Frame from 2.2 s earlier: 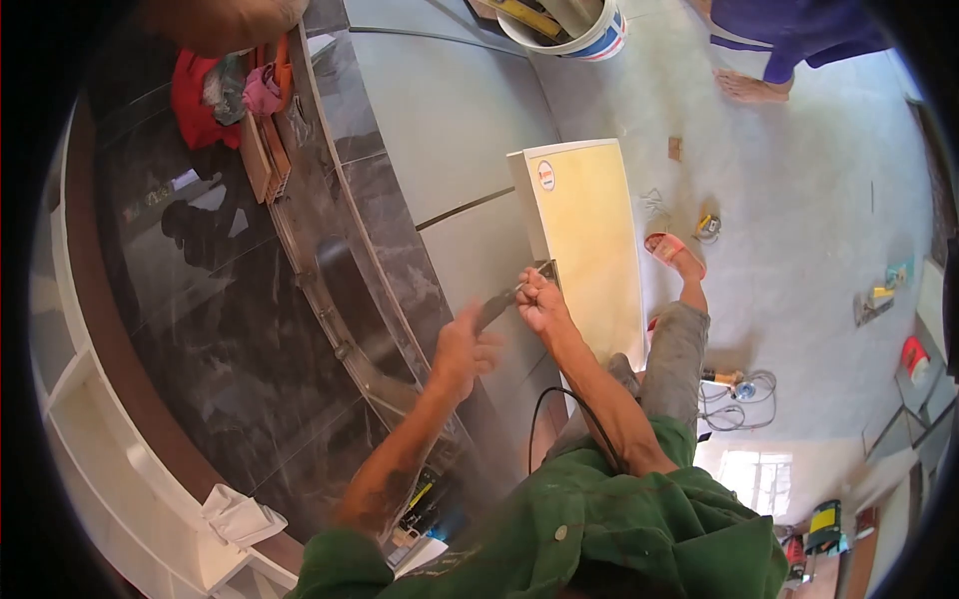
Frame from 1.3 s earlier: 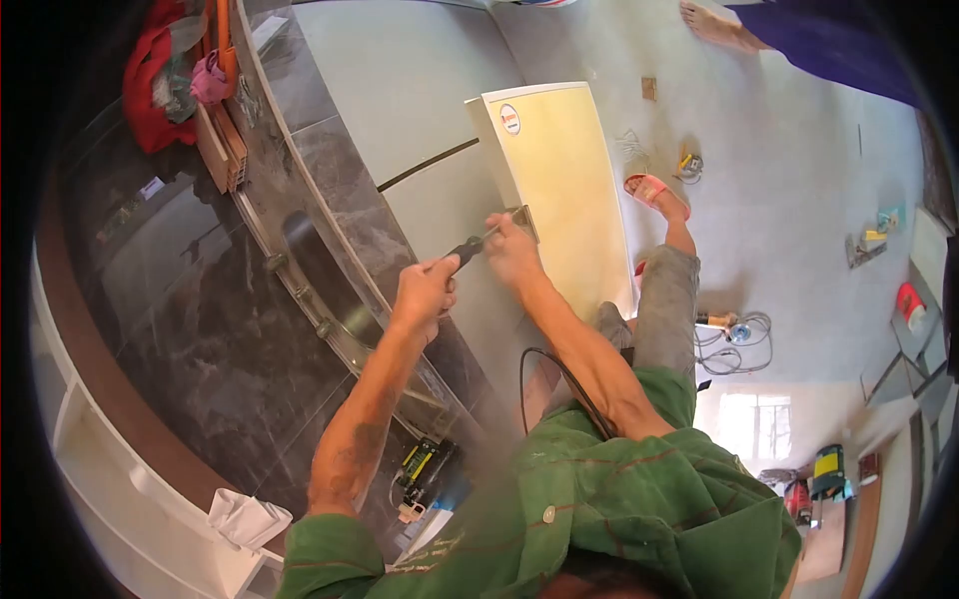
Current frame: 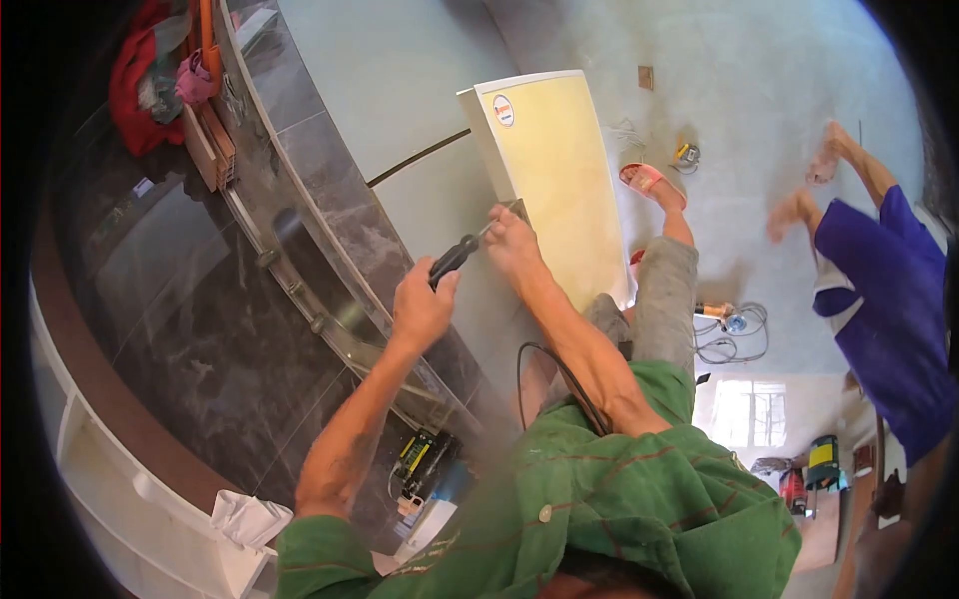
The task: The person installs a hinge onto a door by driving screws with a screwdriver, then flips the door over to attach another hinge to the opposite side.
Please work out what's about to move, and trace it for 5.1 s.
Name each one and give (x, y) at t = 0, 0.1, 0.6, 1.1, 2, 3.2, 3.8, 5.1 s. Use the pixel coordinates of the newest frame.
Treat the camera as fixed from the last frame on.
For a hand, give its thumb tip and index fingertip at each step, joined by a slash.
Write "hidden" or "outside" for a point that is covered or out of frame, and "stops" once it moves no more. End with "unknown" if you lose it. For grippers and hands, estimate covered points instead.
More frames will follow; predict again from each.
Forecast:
black-handled screwdriver: (466, 246) (467, 245) (475, 247) (471, 245) (476, 235) (476, 234) (481, 238) (487, 262)
left hand: (445, 262)/(452, 272) (445, 262)/(442, 261) (460, 265)/(457, 261) (467, 258)/(473, 254) (469, 253)/(470, 241) (467, 229)/(471, 237) (470, 230)/(475, 236) (503, 272)/(494, 269)
right hand: (504, 206)/(499, 204) (504, 203)/(500, 202) (495, 217)/(485, 223) (498, 215)/(491, 217) (509, 206)/(502, 206) (523, 230)/(526, 234) (525, 262)/(550, 237) (522, 269)/(545, 247)

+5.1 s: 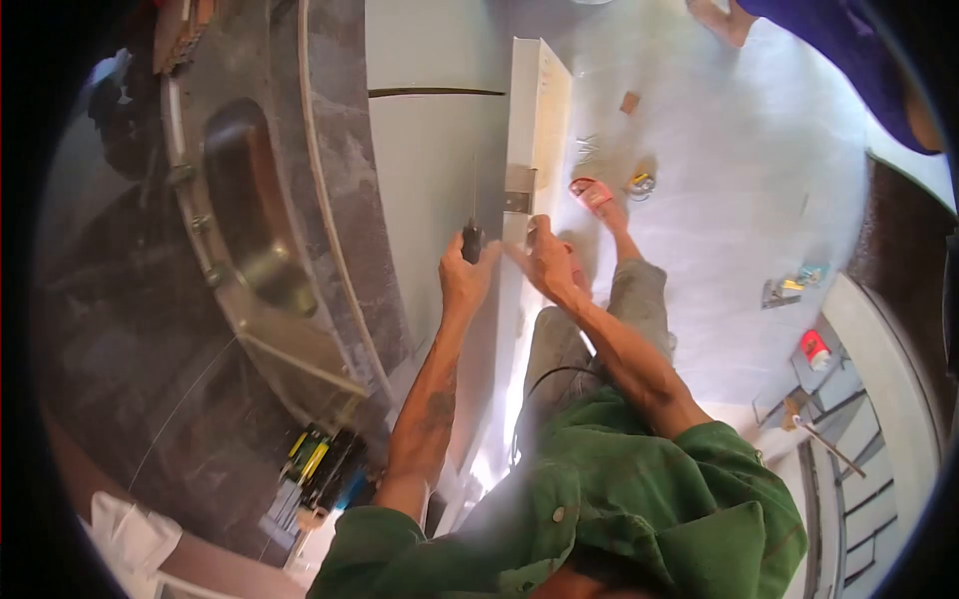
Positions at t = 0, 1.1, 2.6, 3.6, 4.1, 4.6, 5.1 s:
black-handled screwdriver: (472, 229) (475, 190) (459, 195) (535, 425) (595, 462) (623, 482) (642, 495)
metal door hinge: (518, 190) (515, 184) (511, 185) (481, 174) (481, 174) (481, 174) hidden
left hand: (492, 243)/(477, 239) (496, 205)/(487, 200) (488, 196)/(476, 201) (547, 432)/(541, 432) (601, 462)/(606, 459) (616, 490)/(624, 484) (635, 491)/(640, 487)
right hand: (505, 247)/(534, 229) (506, 242)/(522, 235) (511, 203)/(521, 208) (488, 221)/(504, 213) (540, 266)/(553, 265) (528, 411)/(516, 408) (550, 369)/(542, 380)

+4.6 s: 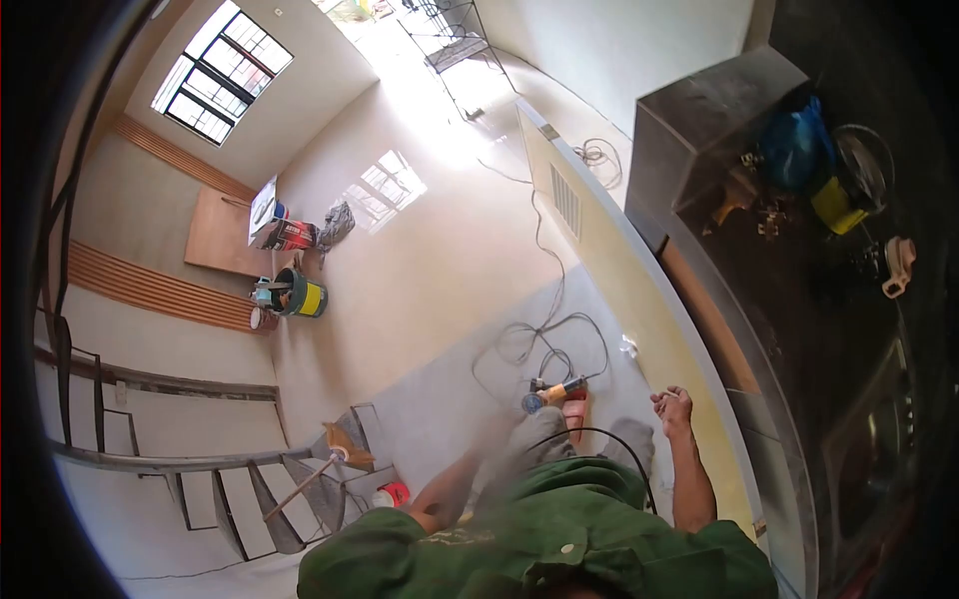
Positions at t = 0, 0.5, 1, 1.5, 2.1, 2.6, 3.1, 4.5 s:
black-handled screwdriver: (519, 426) (451, 391) (520, 156) (488, 99) (428, 85) (432, 94) (428, 105) (411, 105)
left hand: (523, 424)/(515, 423) (467, 392)/(464, 394) (534, 157)/(530, 163) (484, 99)/(492, 100) (422, 86)/(441, 85) (422, 94)/(446, 95) (411, 112)/(434, 104) (408, 109)/(419, 104)
right hand: (663, 401)/(670, 387) (647, 407)/(647, 394) (550, 148)/(550, 151) (516, 77)/(517, 78) (459, 70)/(460, 70) (459, 85)/(463, 87) (459, 97)/(460, 99) (434, 89)/(437, 92)

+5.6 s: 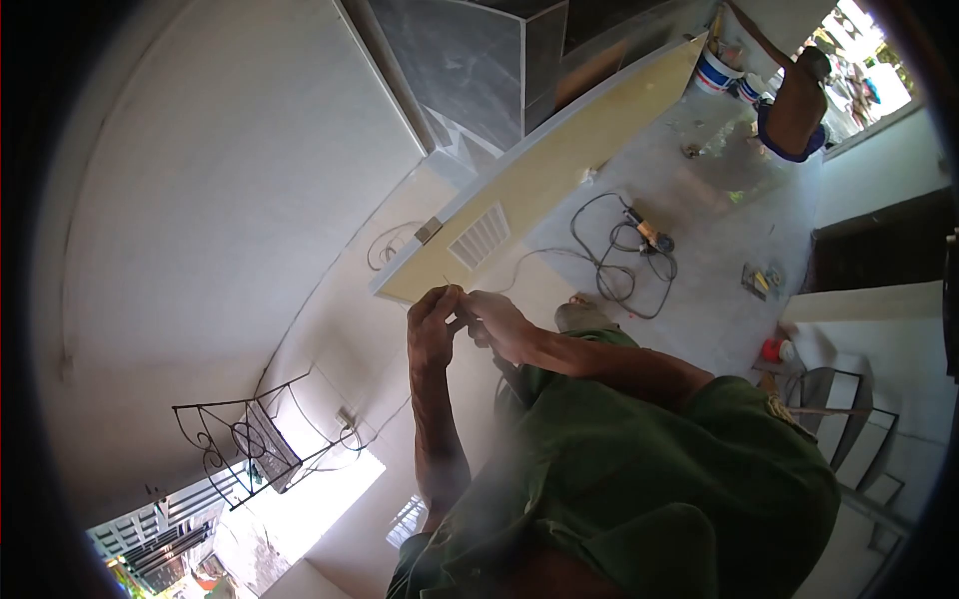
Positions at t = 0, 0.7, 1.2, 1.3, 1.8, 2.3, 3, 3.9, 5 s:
left hand: (450, 289)/(462, 292) (452, 295)/(460, 298) (452, 298)/(457, 300) (447, 295)/(455, 302) (442, 310)/(450, 312) (453, 310)/(459, 310) (454, 302)/(461, 301) (456, 299)/(461, 304) (485, 300)/(487, 295)
right hand: (462, 293)/(469, 312) (461, 299)/(462, 317) (461, 304)/(458, 318) (460, 309)/(458, 320) (456, 310)/(458, 329) (464, 312)/(464, 327) (493, 347)/(489, 352) (502, 364)/(491, 357) (470, 284)/(458, 273)

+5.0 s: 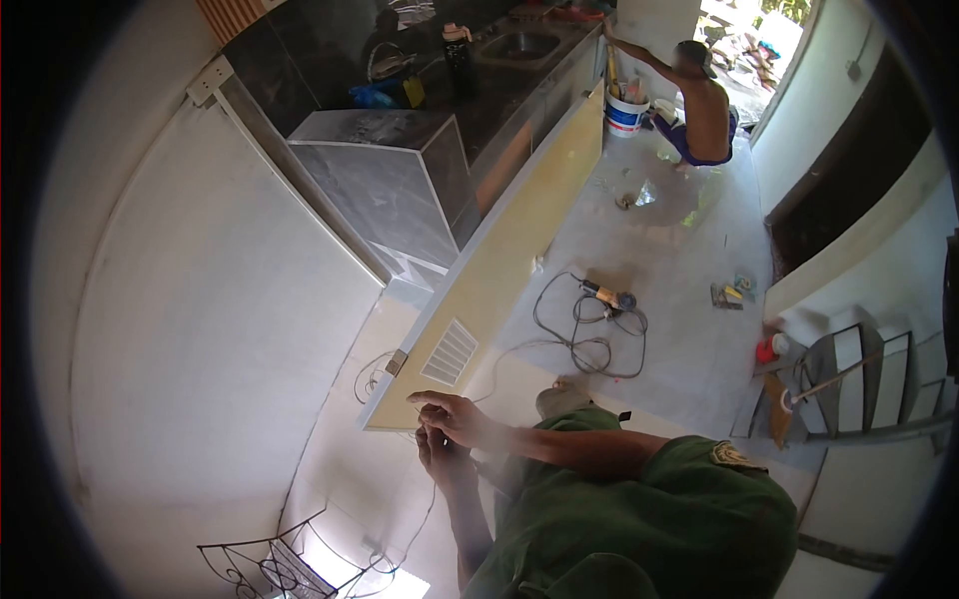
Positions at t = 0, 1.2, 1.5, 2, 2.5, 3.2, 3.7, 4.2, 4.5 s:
black-handled screwdriver: (465, 455) (432, 452) (435, 447) hidden hidden hidden hidden hidden hidden
left hand: (441, 422)/(442, 417) (417, 434)/(426, 428) (441, 448)/(447, 441) (479, 471)/(489, 455) (482, 462)/(488, 448) stops
right hand: (424, 412)/(413, 405) (413, 426)/(406, 418) (414, 425)/(406, 413) (411, 428)/(404, 413) (419, 421)/(421, 426) stops

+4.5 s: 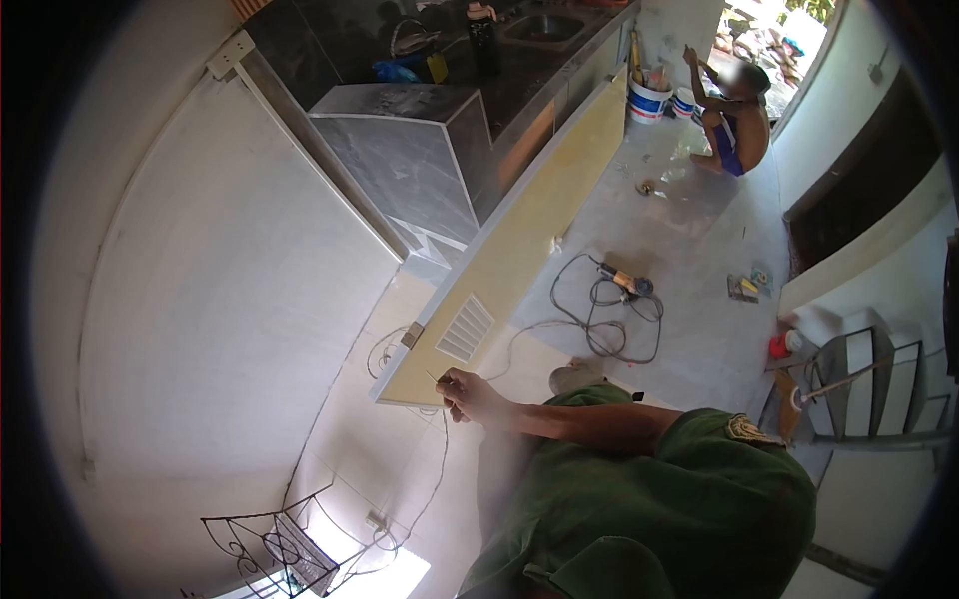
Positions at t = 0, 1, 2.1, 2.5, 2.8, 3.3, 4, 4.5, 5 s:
black-handled screwdriver: hidden (484, 409) (420, 374) (408, 367) stops
left hand: (503, 435)/(500, 420) (474, 427)/(473, 414) (382, 352)/(377, 348) (400, 336)/(400, 328) (404, 334)/(405, 327) stops
right hand: (439, 386)/(442, 395) (450, 360)/(451, 366) (424, 333)/(426, 335) (422, 331)/(422, 335) stops

